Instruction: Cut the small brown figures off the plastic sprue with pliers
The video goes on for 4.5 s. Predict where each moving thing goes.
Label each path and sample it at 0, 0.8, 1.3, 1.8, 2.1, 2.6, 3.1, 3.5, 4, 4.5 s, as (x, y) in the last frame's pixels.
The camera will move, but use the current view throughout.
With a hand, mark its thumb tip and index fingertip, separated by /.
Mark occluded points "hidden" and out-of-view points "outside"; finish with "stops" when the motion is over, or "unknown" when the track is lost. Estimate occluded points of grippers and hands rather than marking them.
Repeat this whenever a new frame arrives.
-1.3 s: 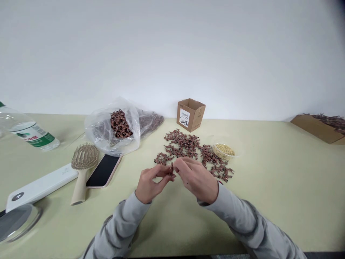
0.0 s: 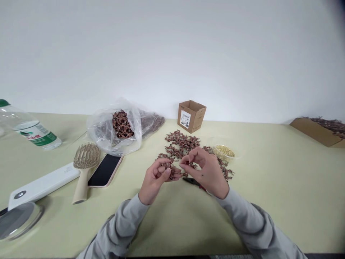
red-handled pliers: (197, 184) (197, 184) (197, 184) (197, 184) (201, 185) (202, 182) (180, 178) (180, 178) (179, 181) (180, 182)
small brown figure: (170, 168) (178, 171) (176, 170) (172, 168) (170, 168) (167, 163) (161, 159) (165, 164) stops
left hand: (172, 170)/(171, 164) (179, 171)/(180, 172) (178, 172)/(180, 175) (176, 170)/(177, 176) (176, 169)/(175, 176) (172, 165)/(171, 171) (166, 160)/(166, 166) (169, 163)/(169, 169) stops
right hand: (185, 167)/(190, 164) (185, 168)/(188, 168) (182, 172)/(187, 169) (191, 177)/(195, 178) (203, 196)/(205, 187) (206, 182)/(206, 188) (191, 174)/(182, 175) (184, 179)/(180, 182) (181, 183)/(179, 187) (181, 183)/(180, 188)

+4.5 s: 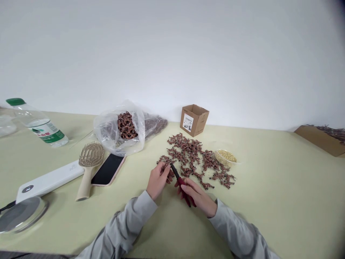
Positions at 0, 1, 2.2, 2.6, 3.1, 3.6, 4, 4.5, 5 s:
left hand: (172, 166)/(172, 172) (173, 165)/(172, 171) (172, 165)/(175, 166) (170, 166)/(172, 163) (171, 163)/(171, 162) (172, 164)/(173, 168) (173, 165)/(171, 171) stops
right hand: (182, 185)/(181, 190) (183, 184)/(182, 190) (188, 181)/(185, 184) (187, 181)/(183, 184) (188, 181)/(184, 185) (185, 184)/(181, 188) (184, 185)/(181, 189) (183, 184)/(180, 189) (183, 185)/(177, 188)

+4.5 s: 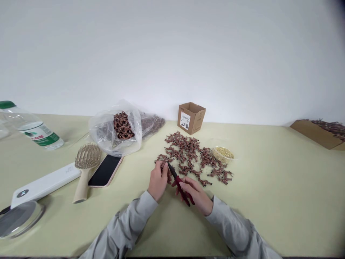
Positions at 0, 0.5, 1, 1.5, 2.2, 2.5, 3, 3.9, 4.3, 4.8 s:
small brown figure: (164, 164) (164, 164) (164, 164) (166, 162) (167, 163) (167, 163) (167, 164) (166, 165) (167, 162) (170, 153)
left hand: (169, 164)/(168, 170) (168, 164)/(167, 169) (169, 163)/(169, 167) (170, 164)/(169, 160) (171, 166)/(170, 163) (171, 167)/(171, 162) (171, 169)/(171, 160) (170, 170)/(168, 166) (166, 168)/(169, 164) (167, 165)/(172, 159)
right hand: (180, 182)/(177, 187) (180, 183)/(175, 187) (181, 183)/(179, 188) (182, 188)/(183, 175) (182, 189)/(181, 173) (183, 190)/(181, 174) (184, 191)/(181, 176) (182, 195)/(179, 180) (182, 192)/(178, 190) (188, 184)/(182, 185)

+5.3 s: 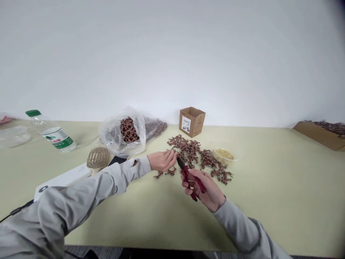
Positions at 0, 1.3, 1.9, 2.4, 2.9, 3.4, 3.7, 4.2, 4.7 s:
red-handled pliers: (187, 174) (187, 173) (187, 174) (181, 183) (176, 191) stops
small brown figure: (176, 153) (172, 157) (166, 160) (163, 160) (153, 160) (152, 158) stops
left hand: (173, 162)/(178, 159) (172, 161)/(173, 156) (169, 162)/(168, 157) (167, 163)/(167, 159) (157, 160)/(158, 158) (163, 159)/(167, 157) (176, 164)/(177, 152) (176, 165)/(176, 160) (171, 158)/(173, 161)
right hand: (190, 170)/(187, 175) (191, 173)/(186, 171) (189, 183)/(186, 170) (185, 192)/(179, 179) (184, 194)/(175, 189) (220, 150)/(220, 149) (216, 151)/(217, 150) (219, 149)/(220, 148) (216, 146)/(217, 145)

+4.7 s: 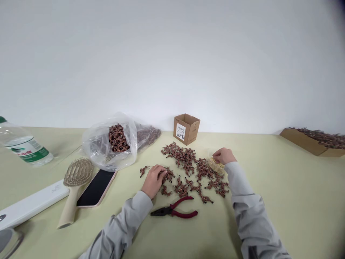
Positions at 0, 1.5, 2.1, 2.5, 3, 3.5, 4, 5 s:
small brown figure: (164, 173) (173, 178) (174, 178) (174, 178) (177, 178) stops
left hand: (167, 171)/(168, 173) (179, 187)/(178, 172) (179, 186)/(178, 174) (177, 185)/(176, 172) (177, 185)/(177, 171) stops
right hand: (213, 155)/(213, 154) (186, 175)/(186, 178) (186, 176)/(182, 175) (187, 177)/(183, 176) (183, 184)/(178, 183) (185, 180)/(180, 177) (186, 179)/(183, 178) (187, 177)/(186, 175)

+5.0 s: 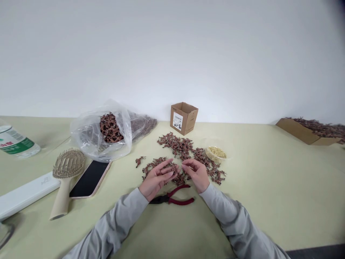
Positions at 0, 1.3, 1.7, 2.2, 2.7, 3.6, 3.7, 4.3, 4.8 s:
right hand: (183, 167)/(183, 164) (182, 169)/(186, 169) (181, 170)/(186, 169) (181, 170)/(186, 170) (181, 171)/(186, 170) (180, 171)/(185, 171) (181, 171)/(185, 169) (179, 169)/(175, 165) (179, 170)/(174, 168)

